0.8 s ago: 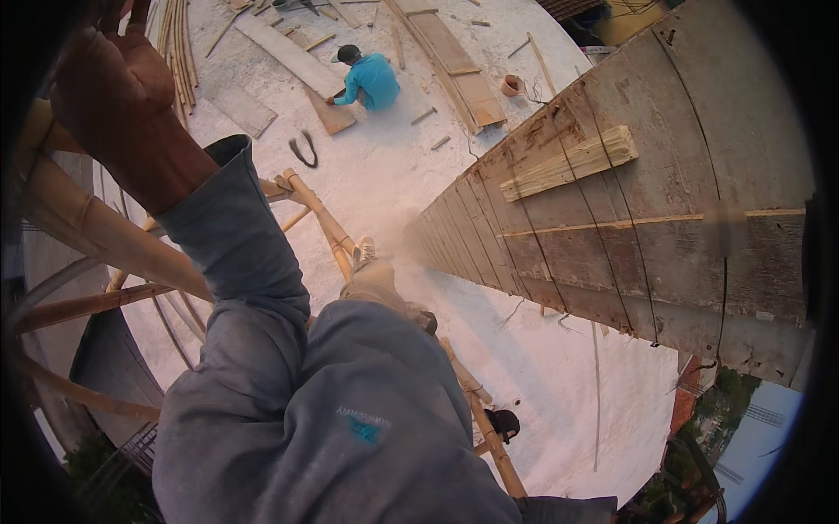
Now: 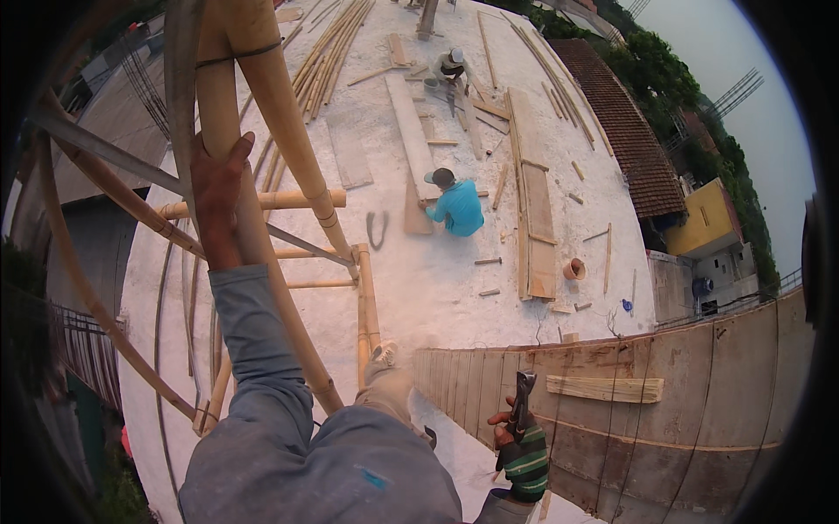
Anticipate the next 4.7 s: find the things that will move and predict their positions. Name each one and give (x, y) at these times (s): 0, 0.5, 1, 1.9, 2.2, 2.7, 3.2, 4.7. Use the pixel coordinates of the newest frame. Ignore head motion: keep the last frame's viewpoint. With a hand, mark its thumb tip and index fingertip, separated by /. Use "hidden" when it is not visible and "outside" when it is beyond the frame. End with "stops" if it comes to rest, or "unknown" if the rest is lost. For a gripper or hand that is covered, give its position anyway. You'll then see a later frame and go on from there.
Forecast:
dark metal pincer pliers: (520, 406) (453, 469) (497, 503) (491, 518) (493, 518) outside outside outside
left hand: (246, 135)/(222, 133) (313, 161)/(288, 144) (489, 517)/(487, 508) outside outside outside outside unknown
right hand: (496, 430)/(509, 400) (439, 481)/(447, 471) (467, 503)/(490, 509) unknown

